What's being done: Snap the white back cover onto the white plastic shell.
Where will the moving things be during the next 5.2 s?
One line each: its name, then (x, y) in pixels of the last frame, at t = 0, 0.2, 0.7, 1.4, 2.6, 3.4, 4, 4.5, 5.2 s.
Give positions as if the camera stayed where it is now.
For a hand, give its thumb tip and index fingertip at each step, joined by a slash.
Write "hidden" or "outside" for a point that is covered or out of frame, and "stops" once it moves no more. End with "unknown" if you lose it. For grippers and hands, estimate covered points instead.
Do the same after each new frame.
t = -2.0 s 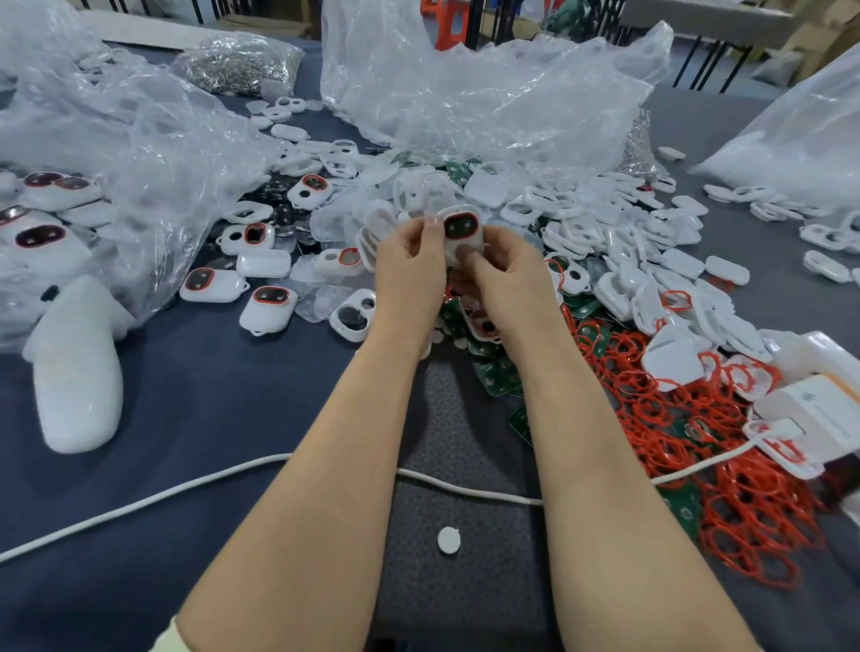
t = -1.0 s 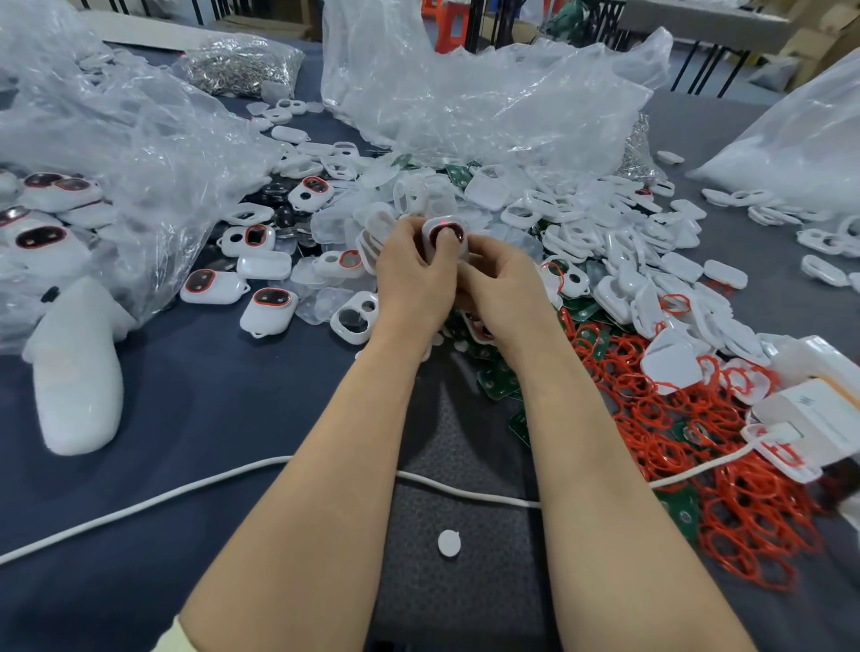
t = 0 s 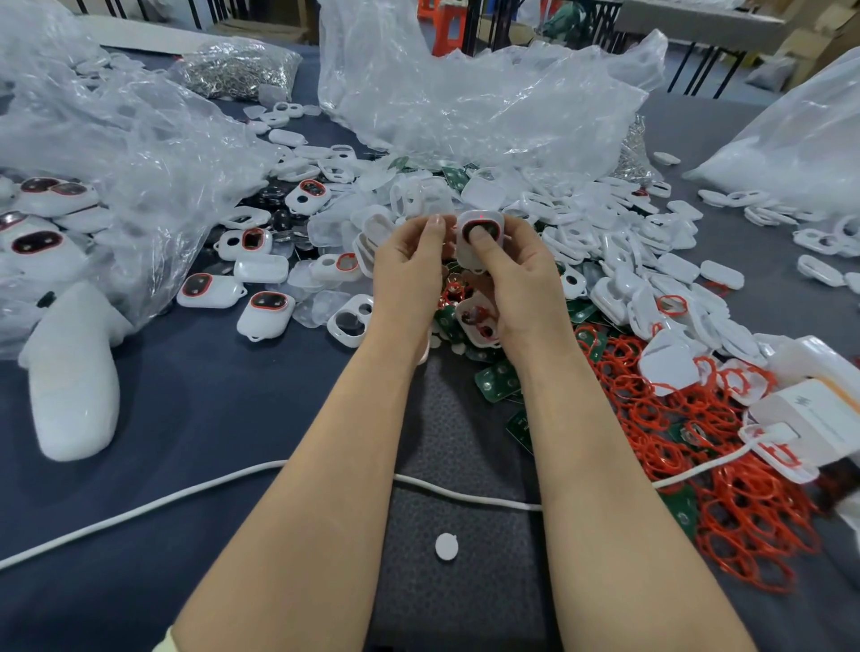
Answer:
left hand: (437, 223)/(461, 221) (431, 226)/(455, 224) (459, 223)/(469, 223) (451, 236)/(470, 231) (448, 235)/(463, 234) (446, 228)/(460, 228) (443, 227)/(460, 227) (448, 230)/(464, 228) (464, 223)/(463, 222)
right hand: (472, 227)/(470, 222) (473, 229)/(470, 222) (469, 232)/(463, 222) (465, 233)/(469, 226) (464, 237)/(462, 230) (465, 231)/(459, 223) (464, 233)/(458, 223) (465, 237)/(461, 228) (478, 233)/(454, 215)

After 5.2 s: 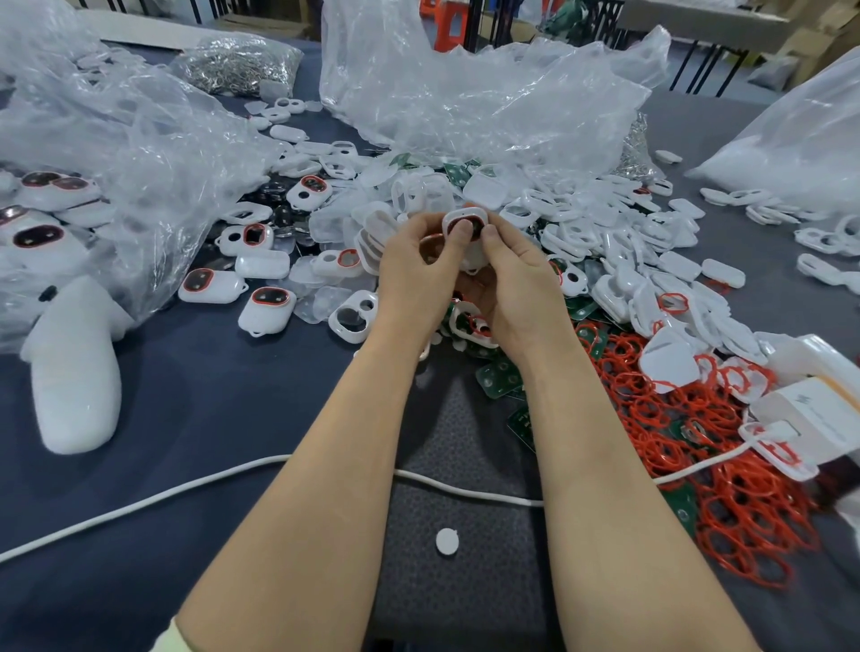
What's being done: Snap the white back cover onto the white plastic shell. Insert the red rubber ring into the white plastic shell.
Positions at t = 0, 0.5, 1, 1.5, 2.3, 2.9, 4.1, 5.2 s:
left hand: (467, 219)/(466, 218) (477, 223)/(472, 222) (459, 224)/(474, 219) (456, 224)/(481, 221) (451, 220)/(474, 218) (455, 222)/(476, 219) (442, 212)/(466, 210) outside
right hand: (481, 229)/(456, 211) (484, 229)/(460, 207) (472, 229)/(455, 217) (472, 230)/(466, 215) (468, 228)/(460, 210) (470, 228)/(461, 214) (459, 244)/(451, 206) (145, 162)/(127, 134)

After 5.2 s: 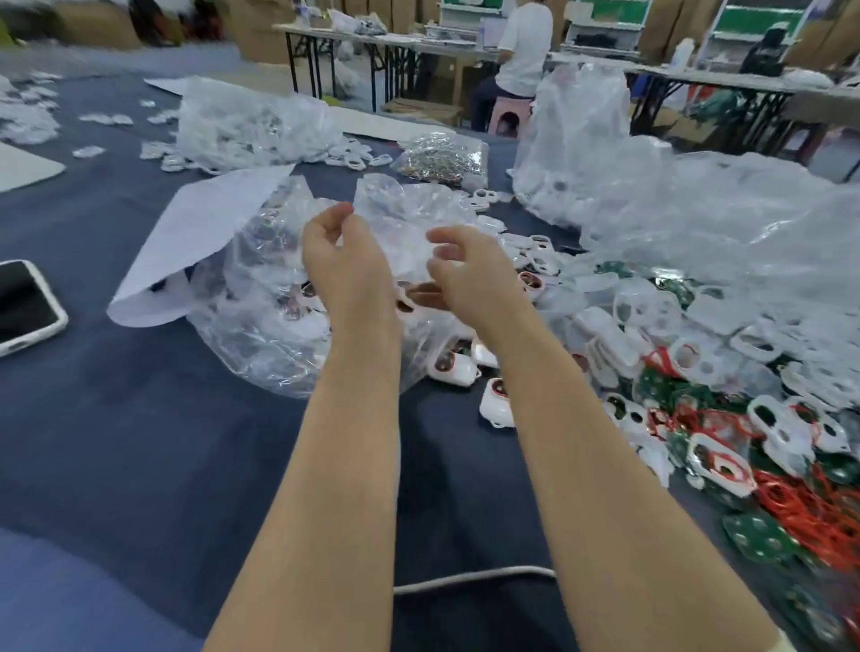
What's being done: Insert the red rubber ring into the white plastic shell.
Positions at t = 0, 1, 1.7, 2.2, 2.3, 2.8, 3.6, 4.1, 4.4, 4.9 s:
white plastic shell with oval opening: hidden (589, 273) (680, 355) (668, 347) (673, 352) (724, 364) (693, 356) (742, 368) (702, 363) (698, 357)
red rubber ring: hidden hidden hidden hidden (695, 396) (741, 374) (742, 378) (762, 381) (729, 382) (721, 374)
left hand: (347, 224)/(350, 206) (585, 265)/(581, 253) (658, 340)/(679, 358) (651, 349)/(662, 346) (654, 350)/(671, 351) (720, 375)/(725, 379) (685, 361)/(683, 355) (750, 383)/(735, 381) (703, 369)/(685, 369) (703, 359)/(690, 362)
right hand: (435, 265)/(423, 240) (619, 260)/(597, 261) (686, 409)/(673, 398) (677, 403)/(685, 396) (695, 386)/(702, 391) (754, 370)/(755, 374) (745, 377)/(764, 345) (754, 383)/(759, 367) (719, 375)/(728, 365) (740, 370)/(727, 374)

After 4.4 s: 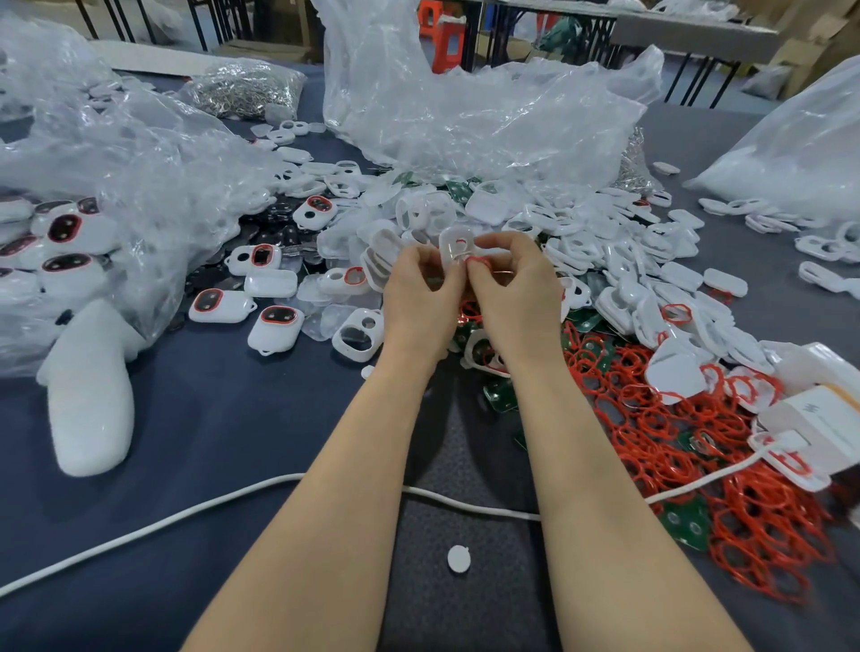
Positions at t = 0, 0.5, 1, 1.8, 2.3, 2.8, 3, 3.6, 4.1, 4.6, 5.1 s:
red rubber ring: (478, 261) (477, 256) (471, 259) (470, 264) (468, 267) (464, 268) (464, 271) stops
right hand: (471, 256)/(473, 245) (489, 248)/(483, 255) (484, 248)/(479, 246) (483, 256)/(480, 261) (478, 256)/(478, 265) (477, 258)/(474, 262) (476, 259)/(475, 264) (476, 262)/(474, 267) stops

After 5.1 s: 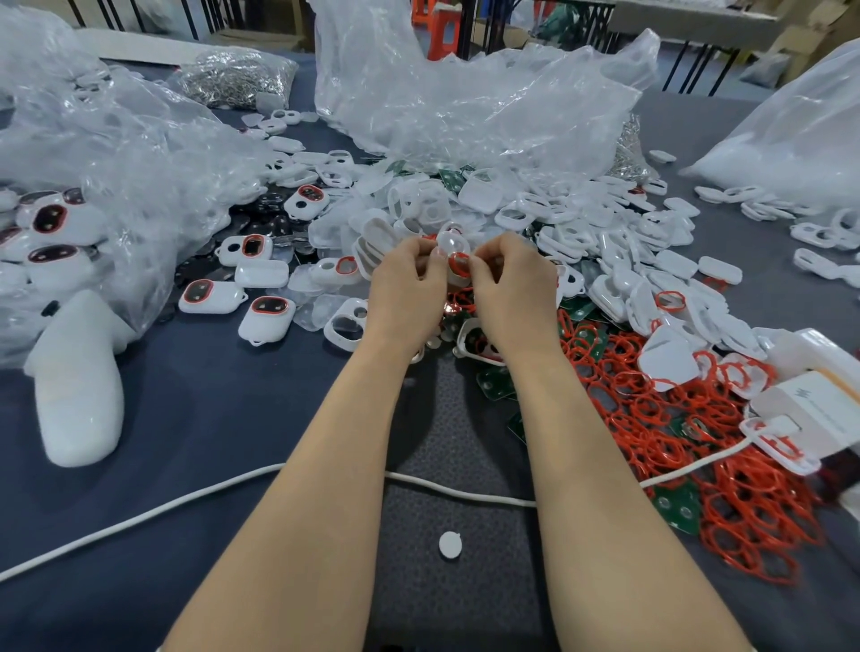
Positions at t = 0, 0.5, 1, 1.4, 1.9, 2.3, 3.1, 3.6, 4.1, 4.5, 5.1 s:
right hand: (472, 253)/(471, 260) (472, 253)/(471, 259) (472, 253)/(471, 263) (467, 243)/(461, 247) (470, 241)/(457, 247) (474, 248)/(475, 252) (467, 246)/(472, 253) (465, 255)/(472, 262) stops

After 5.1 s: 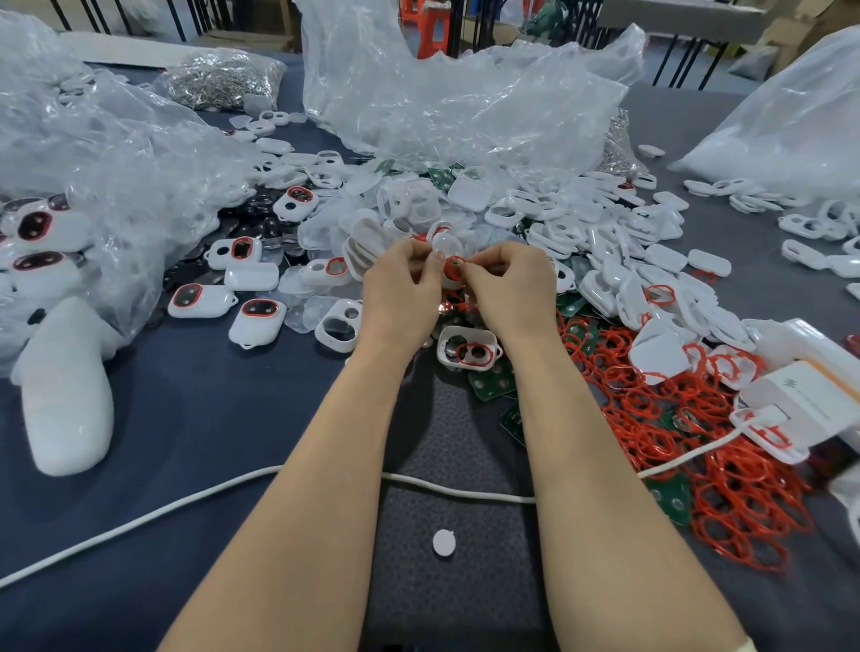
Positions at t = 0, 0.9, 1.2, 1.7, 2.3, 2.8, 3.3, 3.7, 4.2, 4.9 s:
white plastic shell with oval opening: (447, 250) (445, 250) (438, 244) (449, 244) (453, 243) (467, 248) (462, 232) (452, 234) (446, 241) (445, 247)
red rubber ring: (454, 268) (454, 268) (445, 252) (452, 251) (458, 257) (472, 263) (464, 251) (472, 246) (453, 252) (452, 260)
left hand: (437, 250)/(443, 253) (447, 259)/(440, 259) (430, 244)/(434, 244) (456, 259)/(447, 246) (453, 264)/(445, 249) (458, 242)/(456, 247) (449, 234)/(454, 240) (440, 236)/(446, 241) (445, 251)/(439, 250) (431, 251)/(436, 248)
right hand: (459, 260)/(462, 264) (464, 262)/(460, 266) (458, 243)/(457, 245) (468, 245)/(450, 257) (456, 254)/(453, 260) (463, 261)/(457, 288) (457, 259)/(464, 270) (468, 243)/(467, 267) (457, 242)/(469, 256) (460, 246)/(461, 254)

